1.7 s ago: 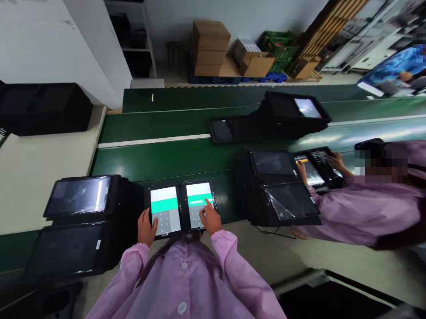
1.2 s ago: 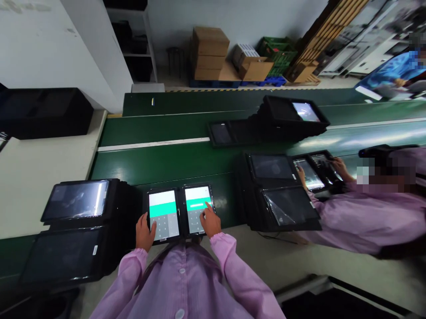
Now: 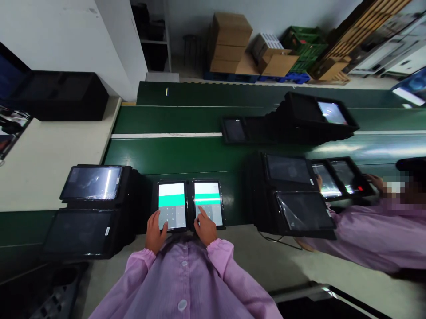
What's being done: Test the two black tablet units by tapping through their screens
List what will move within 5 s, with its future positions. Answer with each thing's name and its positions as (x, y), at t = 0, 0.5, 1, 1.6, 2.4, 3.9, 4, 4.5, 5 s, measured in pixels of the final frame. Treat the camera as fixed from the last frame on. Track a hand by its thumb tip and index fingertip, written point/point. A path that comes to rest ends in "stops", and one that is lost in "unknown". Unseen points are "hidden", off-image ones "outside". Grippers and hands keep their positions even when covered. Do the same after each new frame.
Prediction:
left hand: (165, 222)/(160, 211) (162, 224)/(154, 215) (162, 224)/(154, 216) (178, 221)/(175, 211) (188, 215)/(184, 205) (198, 237)/(188, 225) (193, 236)/(186, 224) (189, 214)/(185, 204) (187, 215)/(183, 204)
right hand: (198, 220)/(197, 222) (210, 210)/(211, 214) (218, 218)/(219, 223) (210, 224)/(212, 227) (215, 226)/(218, 230) unknown

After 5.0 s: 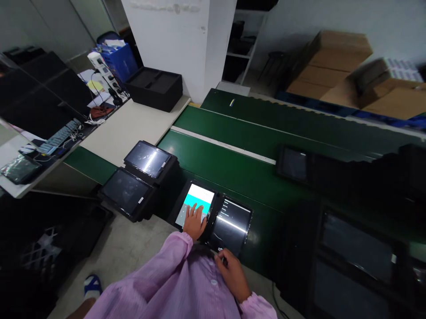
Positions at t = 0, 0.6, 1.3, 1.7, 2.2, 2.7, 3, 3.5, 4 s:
left hand: (206, 218)/(207, 207) (176, 222)/(173, 213) (187, 201)/(188, 190) (188, 197)/(189, 189) (180, 200)/(183, 196) (179, 202)/(183, 199) (183, 205)/(183, 198) (186, 198)/(185, 187) (190, 195)/(191, 186)
right hand: (215, 254)/(218, 263) (214, 241)/(214, 248) (227, 220)/(227, 215) (241, 237)/(244, 233) (245, 239)/(245, 233) (239, 237)/(245, 234) (241, 238)/(244, 235) (230, 224)/(236, 215) (227, 216)/(232, 207)

